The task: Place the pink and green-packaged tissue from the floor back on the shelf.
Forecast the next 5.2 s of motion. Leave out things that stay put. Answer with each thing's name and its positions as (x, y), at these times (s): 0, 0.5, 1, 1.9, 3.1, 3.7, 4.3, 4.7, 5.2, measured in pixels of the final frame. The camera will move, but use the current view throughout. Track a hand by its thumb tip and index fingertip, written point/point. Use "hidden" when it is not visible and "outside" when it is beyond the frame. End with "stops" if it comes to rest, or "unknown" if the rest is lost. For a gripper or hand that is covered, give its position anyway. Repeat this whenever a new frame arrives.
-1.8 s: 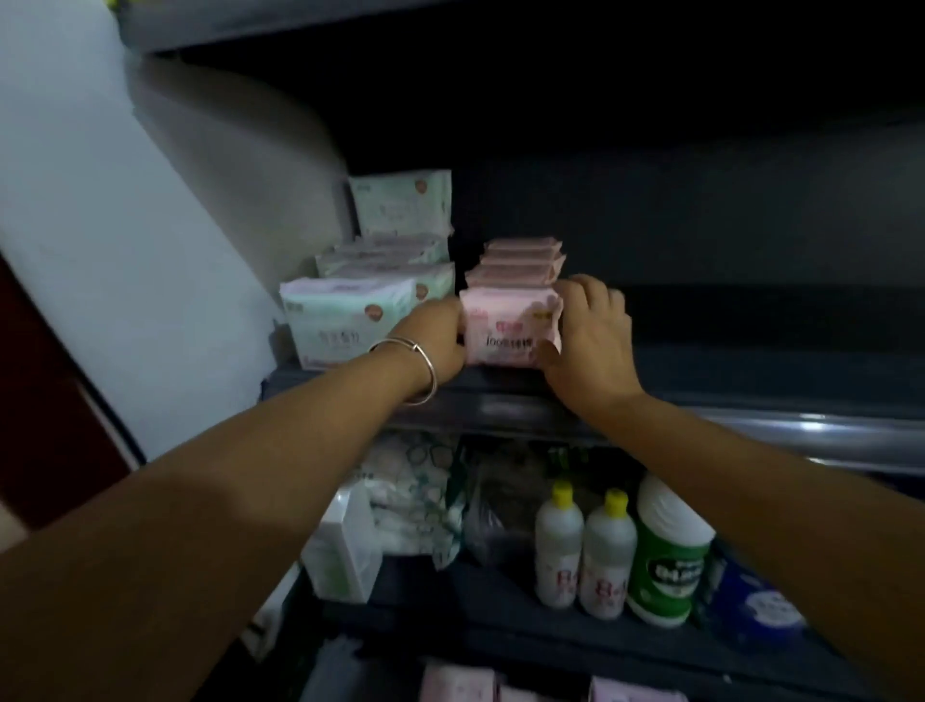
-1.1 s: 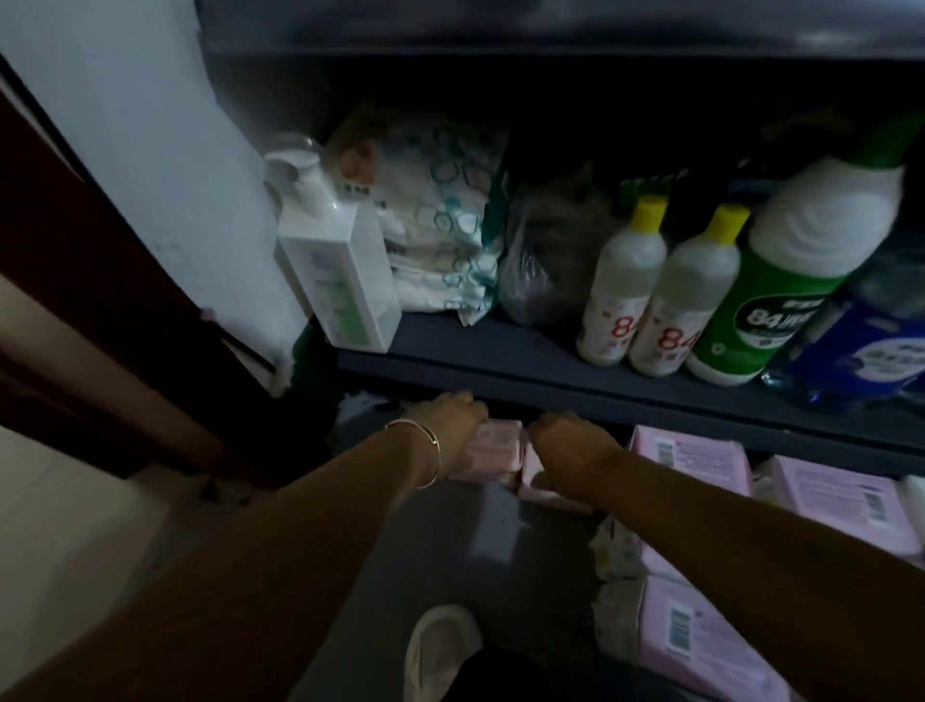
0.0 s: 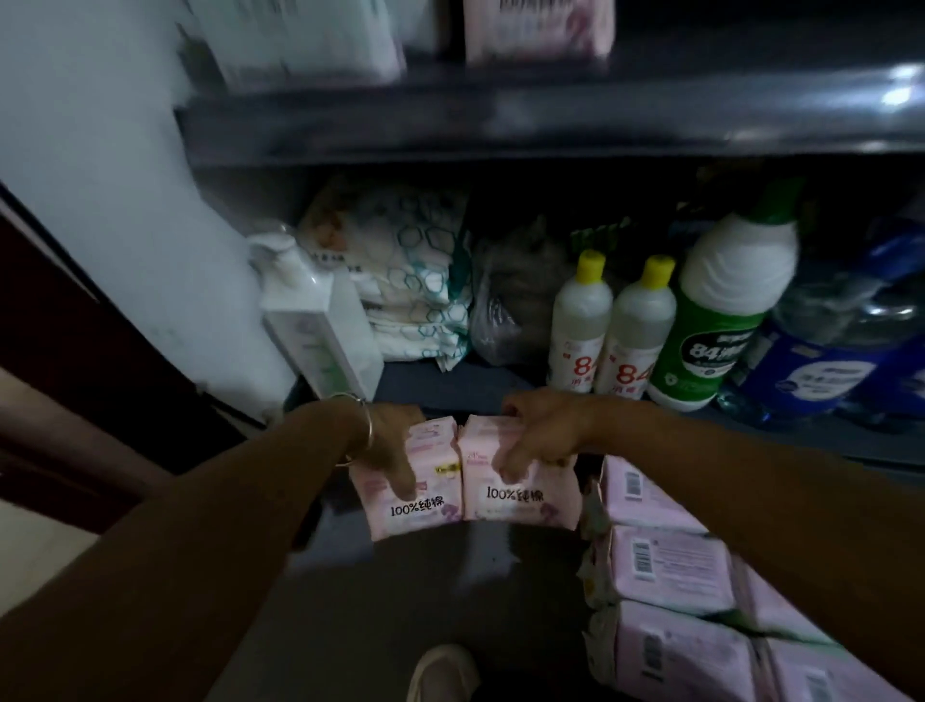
pink tissue pack: (410, 481) (446, 255) outside outside outside outside stops
pink tissue pack: (519, 476) (781, 235) outside outside outside outside outside outside outside
left hand: (408, 506)/(421, 457) (438, 271)/(481, 182) outside outside outside outside outside outside outside
right hand: (501, 476)/(497, 422) (709, 222)/(664, 174) outside outside outside outside outside outside outside

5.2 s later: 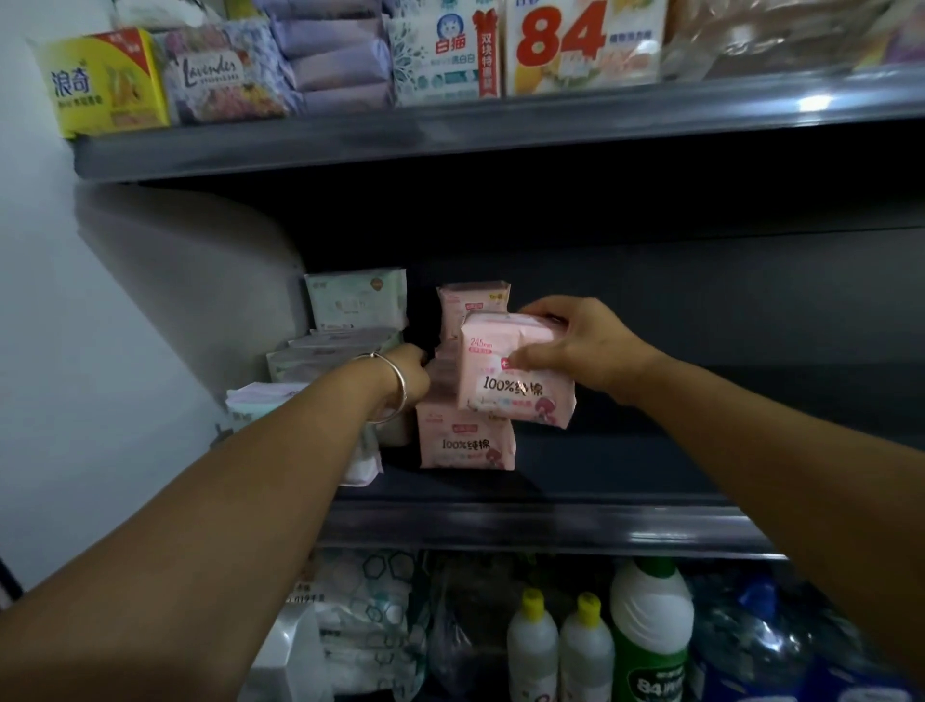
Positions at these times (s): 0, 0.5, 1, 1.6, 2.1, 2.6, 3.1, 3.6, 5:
pink tissue pack: (516, 371) (481, 326) (481, 335) (485, 326) stops
green tissue pack with pink base: hidden hidden hidden outside outside outside outside outside (866, 471)
green tissue pack with pink base: hidden hidden hidden outside outside outside outside outside (795, 603)
left hand: (424, 385)/(426, 374) (421, 343)/(433, 338) (432, 359)/(443, 346) (558, 571)/(561, 530) outside outside outside outside (762, 591)/(745, 515)
right hand: (509, 366)/(512, 321) (467, 314)/(485, 280) (494, 334)/(519, 282) (674, 589)/(655, 538) outside outside outside outside (897, 469)/(883, 424)

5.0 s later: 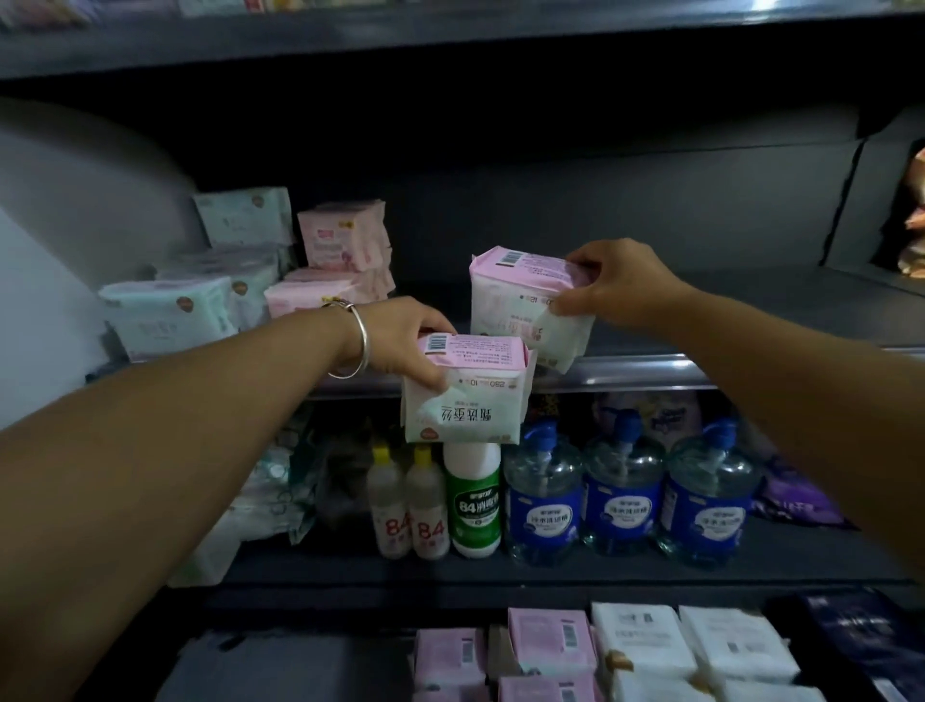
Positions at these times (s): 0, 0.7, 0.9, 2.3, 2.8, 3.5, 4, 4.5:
green tissue pack with pink base: (529, 305) (500, 239) (497, 237) (522, 254) (516, 258) (503, 262) (495, 233) (500, 263)
green tissue pack with pink base: (465, 388) (461, 276) (432, 268) (452, 278) (443, 267) (439, 251) (433, 229) (433, 229)
left hand: (450, 384)/(464, 345) (441, 262)/(447, 251) (438, 240)/(429, 221) (482, 303)/(505, 290) (446, 281)/(463, 243) (447, 271)/(457, 242) (500, 253)/(493, 246) (482, 273)/(478, 222)
right hand: (552, 304)/(561, 278) (513, 248)/(521, 234) (509, 230)/(519, 209) (532, 247)/(544, 226) (527, 252)/(538, 234) (514, 255)/(523, 238) (514, 246)/(515, 249) (495, 270)/(511, 221)

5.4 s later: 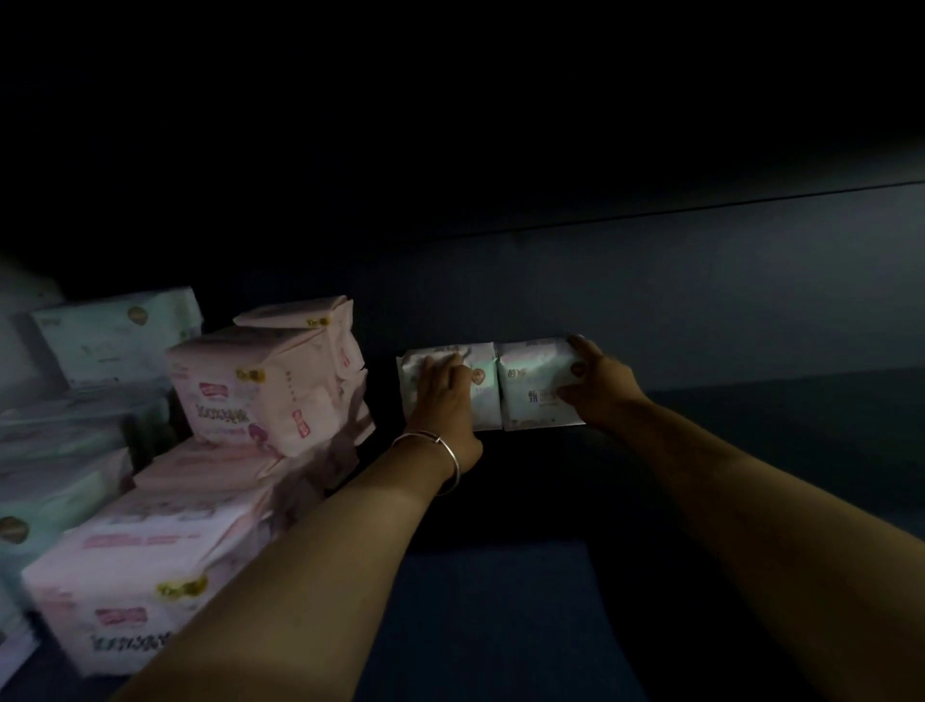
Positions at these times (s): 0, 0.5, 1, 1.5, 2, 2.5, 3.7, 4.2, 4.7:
green tissue pack with pink base: (448, 386) (442, 368) stops
green tissue pack with pink base: hidden hidden hidden hidden hidden hidden (544, 400) (483, 473) (465, 443)
green tissue pack with pink base: hidden hidden hidden hidden hidden hidden (728, 491) (657, 460) (630, 429)
left hand: (465, 429)/(472, 361) (491, 456)/(495, 416) outside unknown
right hand: (563, 387)/(571, 329) (596, 429)/(591, 383) outside unknown

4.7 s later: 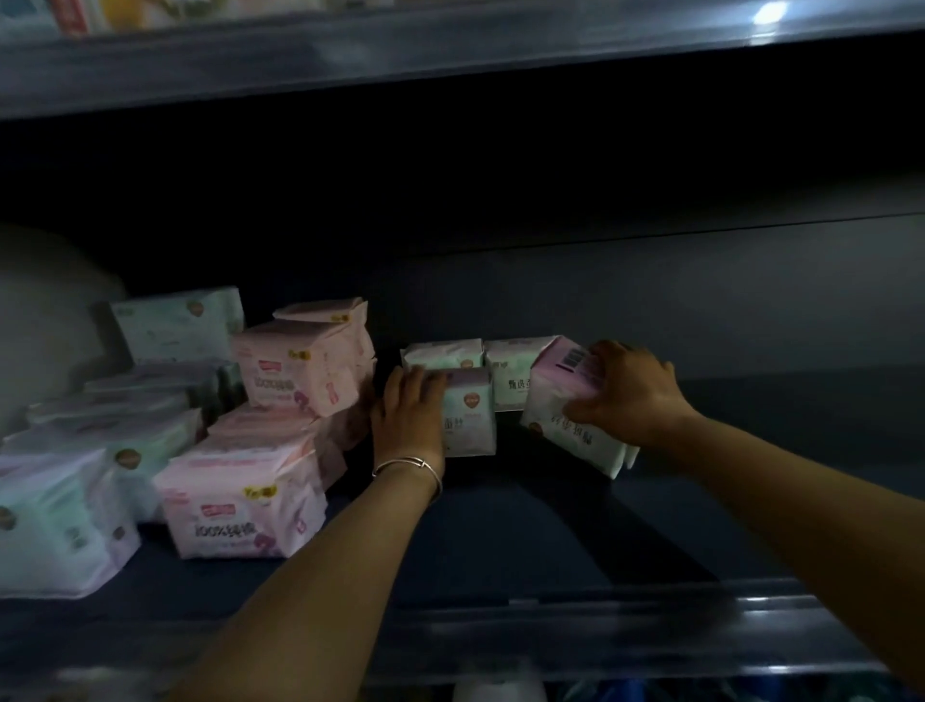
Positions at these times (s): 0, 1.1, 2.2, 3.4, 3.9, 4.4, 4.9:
green tissue pack with pink base: (454, 412) (426, 400) (440, 398) hidden hidden hidden (434, 377)
green tissue pack with pink base: (577, 405) (542, 397) (529, 396) hidden hidden hidden (522, 366)
left hand: (432, 417)/(442, 360) (547, 433)/(504, 380) (466, 445)/(471, 417) outside outside outside outside
right hand: (561, 400)/(583, 353) (557, 405)/(595, 356) (544, 404)/(541, 340) outside outside outside outside

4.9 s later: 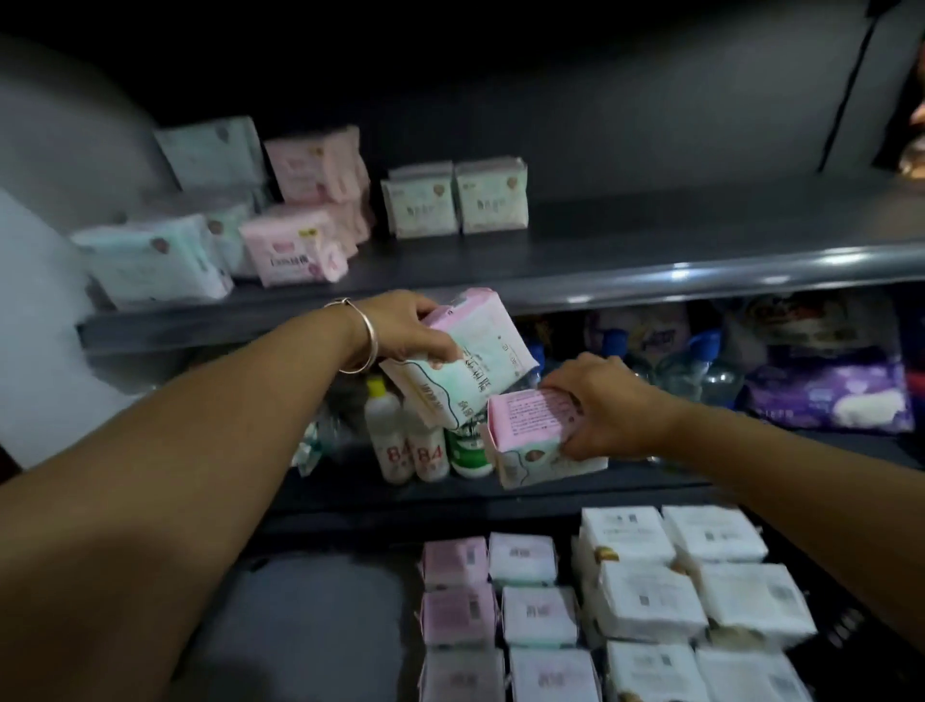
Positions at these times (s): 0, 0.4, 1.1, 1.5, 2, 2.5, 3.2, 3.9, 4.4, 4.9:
green tissue pack with pink base: (462, 358) (454, 177) (409, 166) (421, 154) (427, 159) (423, 195) (420, 215) (388, 186) (388, 186) (408, 199)
green tissue pack with pink base: (541, 436) (546, 261) (514, 180) (499, 192) (510, 187) (498, 190) (490, 187) (475, 176) (499, 181) (497, 208)
left hand: (460, 358)/(454, 339) (466, 185)/(453, 167) (428, 170)/(409, 161) (425, 197)/(407, 135) (422, 175)/(411, 166) (419, 220)/(406, 161) (429, 225)/(425, 180) (440, 126)/(460, 166) (475, 195)/(460, 149) (440, 218)/(442, 185)
right hand: (554, 443)/(534, 398) (562, 274)/(549, 225) (519, 185)/(533, 163) (494, 199)/(513, 176) (505, 187)/(532, 165) (498, 187)/(518, 157) (492, 194)/(509, 155) (495, 202)/(487, 151) (510, 156)/(544, 129) (511, 198)/(510, 167)

